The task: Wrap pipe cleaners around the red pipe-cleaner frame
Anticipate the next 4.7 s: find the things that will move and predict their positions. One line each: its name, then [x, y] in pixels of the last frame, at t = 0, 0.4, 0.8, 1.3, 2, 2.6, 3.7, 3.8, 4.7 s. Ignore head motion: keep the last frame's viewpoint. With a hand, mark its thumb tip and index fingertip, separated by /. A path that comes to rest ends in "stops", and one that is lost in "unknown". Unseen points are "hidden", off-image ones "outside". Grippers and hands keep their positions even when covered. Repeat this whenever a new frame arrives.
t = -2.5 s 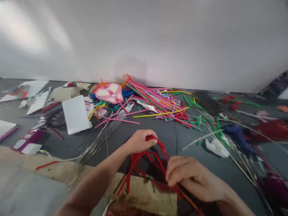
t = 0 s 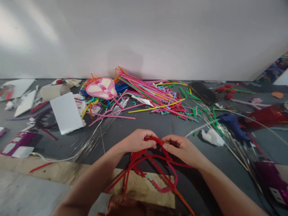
red and pink pipe-cleaner frame with orange stem: [155, 162] [155, 162] [156, 160] [162, 131] [158, 145] [155, 148] [156, 149] [156, 149] [154, 147]
long red pipe cleaner: [145, 158] [145, 157] [146, 154] [164, 127] [166, 147] [160, 141] [147, 151] [147, 152] [142, 152]
left hand: [156, 144]/[159, 143] [157, 144]/[159, 144] [161, 147]/[161, 142] [144, 130]/[147, 116] [164, 141]/[160, 139] [140, 124]/[140, 123] [142, 128]/[141, 123] [144, 129]/[142, 127] [140, 125]/[136, 128]
right hand: [163, 146]/[160, 145] [162, 144]/[160, 149] [164, 140]/[164, 146] [182, 124]/[181, 128] [167, 130]/[163, 118] [151, 125]/[149, 119] [152, 125]/[150, 120] [152, 126]/[149, 120] [151, 130]/[148, 122]

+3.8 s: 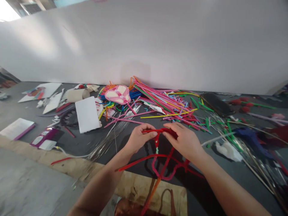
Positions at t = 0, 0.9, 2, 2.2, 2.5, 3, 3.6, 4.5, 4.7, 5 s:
red and pink pipe-cleaner frame with orange stem: [169, 155] [167, 152] [168, 154] [168, 154] [163, 150] [159, 153] [161, 153] [164, 152] stops
long red pipe cleaner: [160, 156] [156, 156] [156, 155] [155, 157] [150, 152] [145, 153] [150, 153] [155, 155] [153, 156] [152, 157]
left hand: [158, 134]/[156, 131] [155, 130]/[150, 132] [158, 133]/[158, 131] [159, 133]/[160, 137] [154, 128]/[154, 131] [153, 127]/[155, 131] [155, 129]/[155, 131] [156, 132]/[156, 133] [155, 129]/[155, 129] [154, 129]/[153, 132]
right hand: [165, 131]/[163, 126] [164, 135]/[162, 128] [165, 132]/[162, 127] [164, 133]/[160, 128] [163, 134]/[163, 133] [162, 138]/[162, 141] [163, 138]/[161, 141] [165, 134]/[164, 121] [166, 136]/[161, 130] [167, 135]/[159, 130]

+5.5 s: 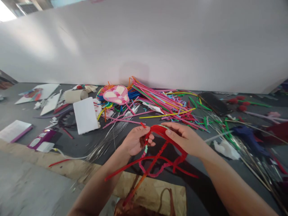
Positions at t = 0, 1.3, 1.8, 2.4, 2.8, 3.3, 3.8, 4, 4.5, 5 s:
red and pink pipe-cleaner frame with orange stem: [162, 149] [161, 149] [164, 147] [162, 148] [163, 148] [162, 148] [164, 148] [167, 142] [169, 131] [161, 119]
long red pipe cleaner: [150, 158] [150, 159] [152, 156] [150, 157] [152, 156] [150, 157] [152, 155] [156, 147] [161, 135] [157, 128]
left hand: [151, 128]/[150, 134] [155, 129]/[154, 133] [151, 130]/[152, 127] [149, 128]/[149, 130] [151, 128]/[152, 126] [150, 127]/[151, 125] [153, 127]/[152, 124] [158, 138]/[161, 130] [158, 134]/[159, 135] [152, 131]/[153, 130]
right hand: [167, 131]/[160, 126] [164, 136]/[162, 125] [168, 131]/[164, 124] [165, 134]/[162, 126] [166, 133]/[162, 125] [166, 134]/[162, 125] [166, 132]/[164, 126] [172, 126]/[168, 119] [190, 115]/[193, 102] [187, 147]/[182, 145]

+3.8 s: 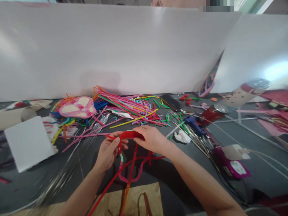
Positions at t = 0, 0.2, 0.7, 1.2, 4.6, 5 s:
red and pink pipe-cleaner frame with orange stem: [135, 155] [137, 148] [139, 137] [129, 127] [137, 125] [127, 132]
long red pipe cleaner: [123, 167] [127, 157] [131, 142] [126, 136] [127, 138] [122, 145]
left hand: [121, 137]/[122, 134] [127, 147]/[131, 138] [128, 143]/[130, 143] [122, 141]/[124, 140] [99, 206]/[108, 192] [107, 139]/[124, 132]
right hand: [135, 138]/[133, 133] [139, 131]/[136, 125] [151, 118]/[151, 107] [154, 148]/[151, 146] [136, 164]/[137, 165] [132, 175]/[134, 176]

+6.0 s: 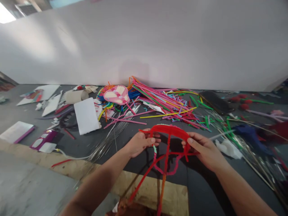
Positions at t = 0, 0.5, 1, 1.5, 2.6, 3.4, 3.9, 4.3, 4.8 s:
red and pink pipe-cleaner frame with orange stem: [168, 148] [167, 149] [166, 146] [163, 143] [163, 144] [165, 156] [166, 157] [166, 157] [164, 154]
long red pipe cleaner: [160, 158] [159, 160] [159, 154] [155, 152] [197, 130] stops
left hand: [157, 140]/[158, 134] [152, 132]/[150, 135] [151, 130]/[149, 132] [149, 128]/[147, 130] [146, 129]/[143, 130] [156, 135]/[156, 132] [156, 136]/[156, 133] [156, 136]/[156, 133] [154, 134]/[154, 131]
right hand: [188, 138]/[183, 135] [185, 139]/[180, 136] [192, 136]/[183, 135] [188, 144]/[184, 141] [186, 138]/[181, 130] [178, 144]/[176, 132] [179, 144]/[174, 136] [181, 144]/[173, 136] [187, 141]/[178, 133]

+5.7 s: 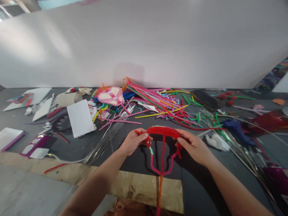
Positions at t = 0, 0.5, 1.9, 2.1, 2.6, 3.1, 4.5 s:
red and pink pipe-cleaner frame with orange stem: [163, 149] [163, 149] [163, 165] [163, 165] [163, 163] [167, 148] [144, 139]
left hand: [149, 134]/[147, 136] [149, 133]/[147, 135] [158, 147]/[161, 130] [162, 151]/[167, 133] [161, 149]/[168, 139] [151, 136]/[152, 125] [131, 165]/[131, 153]
right hand: [178, 137]/[173, 130] [177, 137]/[172, 130] [170, 147]/[166, 137] [170, 148]/[166, 138] [170, 146]/[166, 136] [194, 128]/[188, 122] [185, 149]/[177, 148]

